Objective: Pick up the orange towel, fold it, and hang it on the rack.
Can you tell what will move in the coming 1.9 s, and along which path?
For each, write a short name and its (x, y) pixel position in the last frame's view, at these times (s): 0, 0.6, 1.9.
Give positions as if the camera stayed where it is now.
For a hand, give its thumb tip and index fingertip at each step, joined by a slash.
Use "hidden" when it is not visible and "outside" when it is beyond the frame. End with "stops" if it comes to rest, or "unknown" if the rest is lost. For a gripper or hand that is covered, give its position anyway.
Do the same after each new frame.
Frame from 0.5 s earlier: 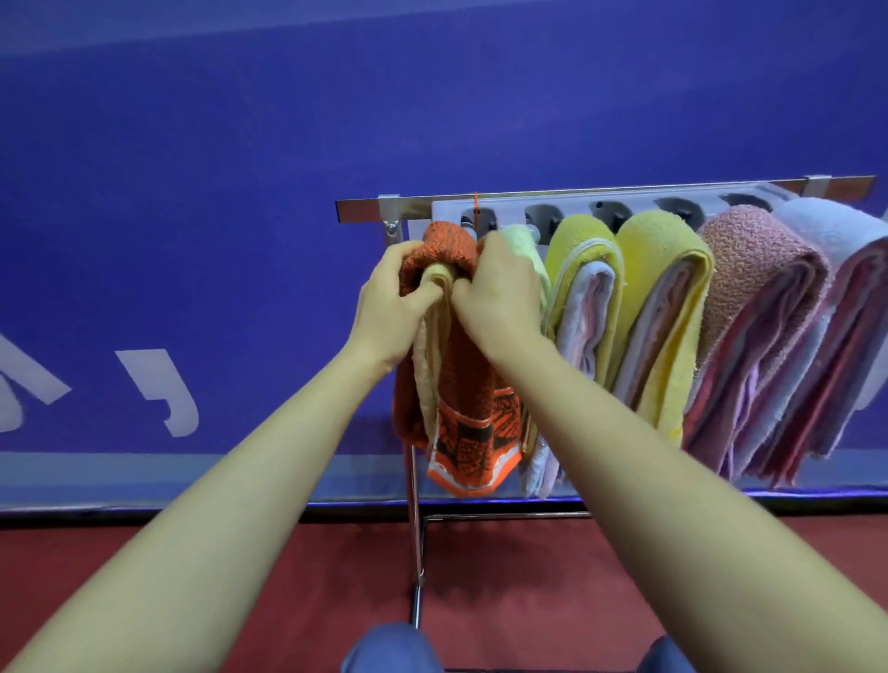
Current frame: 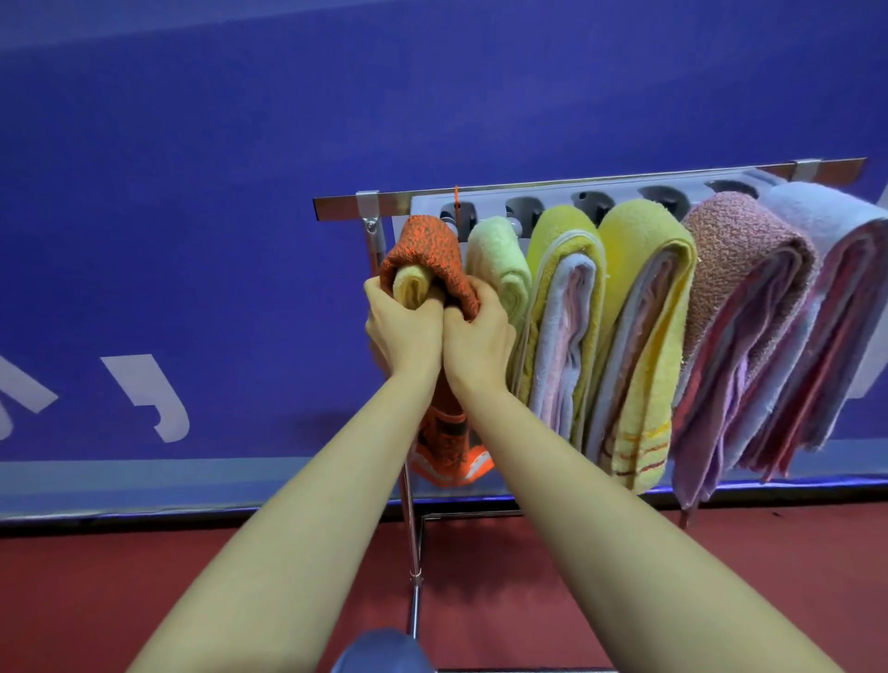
orange patterned towel: (443, 347) (428, 338) (440, 326)
left hand: (429, 296)/(399, 287) (415, 343)/(398, 333) (441, 410)/(421, 406)
right hand: (451, 312)/(452, 281) (440, 329)/(433, 311) (435, 443)/(465, 394)

